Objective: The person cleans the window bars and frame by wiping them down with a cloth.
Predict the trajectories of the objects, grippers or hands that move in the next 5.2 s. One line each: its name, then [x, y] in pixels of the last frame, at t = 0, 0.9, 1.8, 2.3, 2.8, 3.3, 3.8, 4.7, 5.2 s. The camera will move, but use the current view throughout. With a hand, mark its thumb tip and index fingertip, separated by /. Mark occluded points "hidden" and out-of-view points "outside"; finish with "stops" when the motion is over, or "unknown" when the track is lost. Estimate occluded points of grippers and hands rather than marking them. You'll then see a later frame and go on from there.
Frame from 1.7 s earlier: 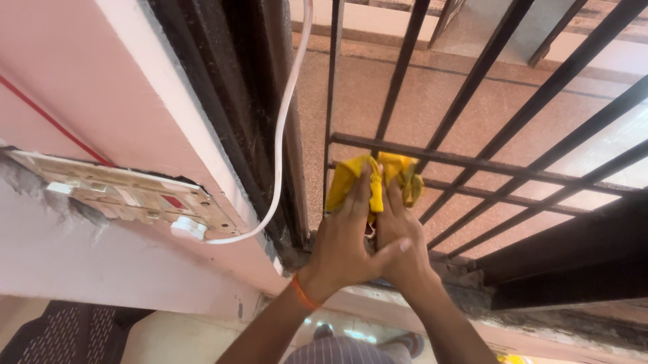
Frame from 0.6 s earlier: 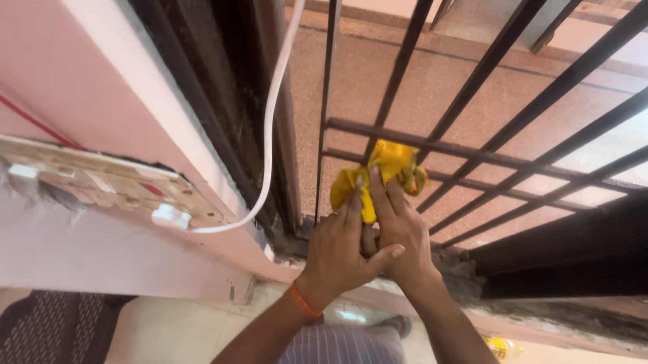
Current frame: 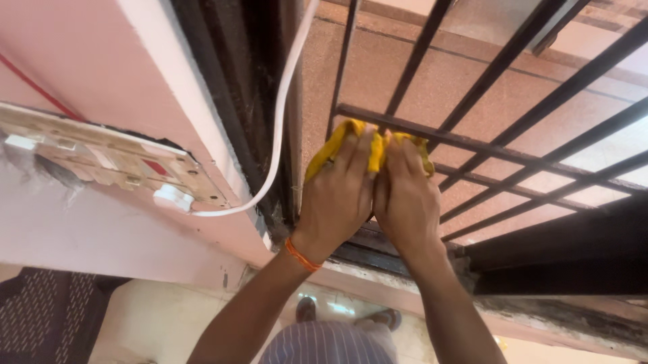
yellow cloth: [371, 150] [354, 178] [358, 152] [360, 175] [361, 177] [360, 178] [353, 190] [350, 199] [343, 221]
left hand: [373, 170]/[367, 128] [356, 185]/[356, 174] [376, 175]/[368, 154] [370, 181]/[360, 155] [371, 185]/[362, 161] [369, 188]/[358, 160] [357, 196]/[353, 179] [356, 203]/[353, 187] [344, 223]/[340, 206]
right hand: [385, 169]/[393, 137] [364, 184]/[360, 178] [372, 175]/[368, 170] [367, 178]/[372, 168] [370, 182]/[369, 169] [362, 181]/[359, 177] [354, 192]/[356, 190] [353, 201]/[360, 200] [352, 223]/[356, 213]

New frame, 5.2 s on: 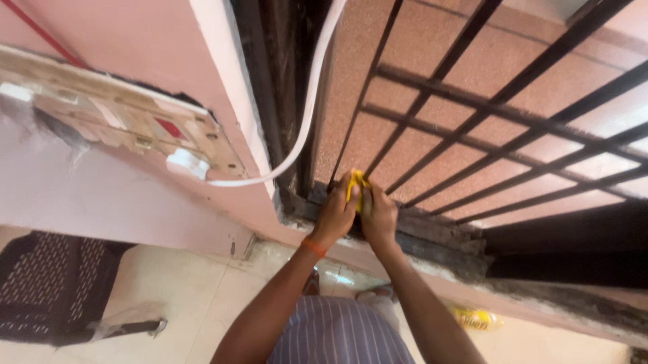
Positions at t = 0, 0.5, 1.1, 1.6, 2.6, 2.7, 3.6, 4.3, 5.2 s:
yellow cloth: [355, 186] [350, 218] [358, 225] [364, 183] [356, 186] [356, 187] [355, 194] [351, 188] [351, 213]
left hand: [357, 188]/[353, 170] [347, 222]/[344, 235] [320, 215]/[331, 235] [356, 207]/[362, 194] [353, 219]/[345, 223] [349, 220]/[345, 221] [344, 227]/[343, 225] [342, 216]/[342, 215] [344, 237]/[340, 237]
right hand: [365, 189]/[369, 178] [372, 233]/[390, 240] [404, 235]/[401, 221] [390, 208]/[392, 188] [355, 217]/[363, 202] [355, 218]/[364, 205] [354, 226]/[362, 212] [352, 220]/[361, 213] [351, 233]/[355, 233]

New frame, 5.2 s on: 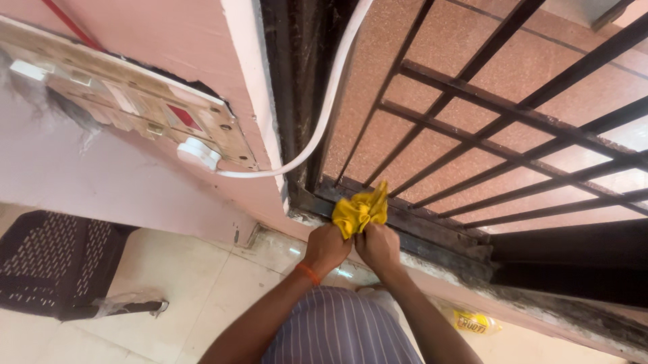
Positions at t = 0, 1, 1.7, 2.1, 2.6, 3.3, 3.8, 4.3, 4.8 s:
yellow cloth: [359, 211] [338, 197] [412, 88] [403, 9] [368, 110] [371, 85] [369, 97] [351, 139] [347, 130]
left hand: [351, 235]/[347, 235] [344, 207]/[343, 197] [389, 128]/[404, 87] [363, 98]/[402, 53] [371, 169]/[382, 128] [344, 130]/[388, 94] [360, 137]/[374, 110] [335, 169]/[360, 126] [337, 161]/[350, 120]
right hand: [358, 232]/[363, 232] [348, 213]/[347, 192] [439, 126]/[452, 73] [382, 67]/outside [375, 135]/[404, 78] [387, 117]/[397, 60] [334, 148]/[400, 68] [325, 189]/[364, 131] [334, 158]/[373, 108]

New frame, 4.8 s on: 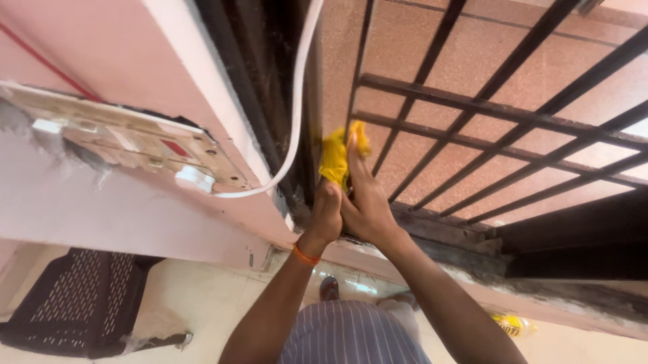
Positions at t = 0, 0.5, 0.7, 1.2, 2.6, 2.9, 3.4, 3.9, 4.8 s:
yellow cloth: [340, 153] [341, 159] [340, 152] [343, 167] [340, 186] [338, 185] [336, 191] stops
left hand: [332, 183]/[343, 143] [340, 182]/[349, 156] [334, 197]/[344, 144] [338, 193]/[352, 174] [341, 198]/[349, 188] [342, 195]/[346, 189] [330, 197]/[341, 197] [341, 203]/[349, 193] [356, 207]/[351, 198]
right hand: [331, 180]/[361, 130] [332, 187]/[358, 137] [331, 185]/[359, 130] [336, 193]/[357, 148] [337, 207]/[346, 182] [333, 214]/[340, 183] [330, 234]/[344, 193] [334, 222]/[341, 189] [332, 224]/[344, 187]

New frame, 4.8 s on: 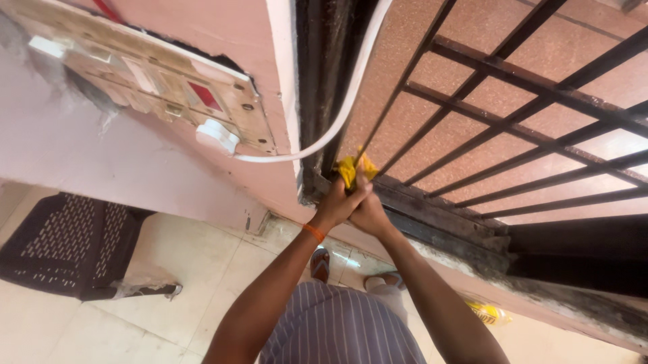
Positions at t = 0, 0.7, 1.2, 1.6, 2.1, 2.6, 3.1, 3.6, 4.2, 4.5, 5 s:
yellow cloth: [354, 169] [357, 183] [356, 181] [356, 191] [363, 199] [367, 202] [373, 201] [379, 194] [385, 192] [393, 206] [420, 217]
left hand: [370, 188]/[363, 177] [358, 211]/[353, 214] [362, 191]/[352, 182] [365, 207]/[345, 189] [377, 231]/[357, 199] [383, 232]/[365, 202] [388, 227]/[369, 201] [393, 212]/[375, 191] [403, 205]/[386, 189] [418, 230]/[393, 207] [448, 247]/[425, 213]
right hand: [341, 202]/[358, 165] [348, 230]/[359, 186] [345, 209]/[349, 198] [346, 227]/[351, 204] [356, 242]/[362, 217] [363, 234]/[367, 208] [368, 239]/[374, 226] [373, 220]/[383, 206] [377, 223]/[384, 201] [392, 239]/[399, 215] [408, 254]/[422, 222]

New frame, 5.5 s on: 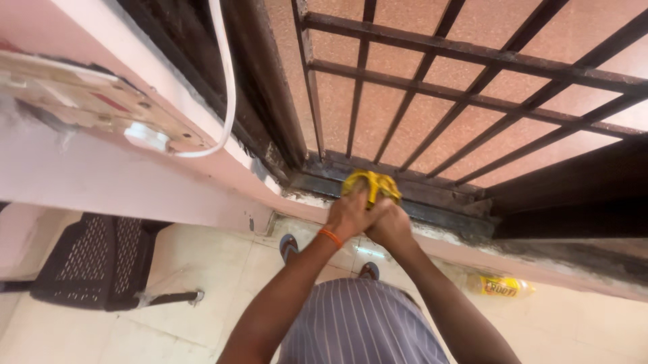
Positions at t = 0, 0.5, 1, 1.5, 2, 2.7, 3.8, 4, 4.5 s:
yellow cloth: [371, 185] [359, 180] [401, 190] [382, 182] [416, 192] [425, 193] [444, 201] [443, 201] [448, 199]
left hand: [390, 204]/[369, 181] [378, 198]/[358, 175] [420, 216]/[400, 188] [399, 196]/[375, 177] [435, 218]/[411, 188] [449, 217]/[422, 181] [454, 217]/[430, 187] [439, 212]/[416, 186] [471, 216]/[440, 185]
right hand: [360, 217]/[365, 195] [353, 210]/[362, 185] [391, 226]/[405, 196] [376, 208]/[380, 185] [405, 222]/[422, 193] [414, 229]/[433, 199] [440, 229]/[460, 198] [449, 231]/[458, 211] [440, 219]/[451, 196]

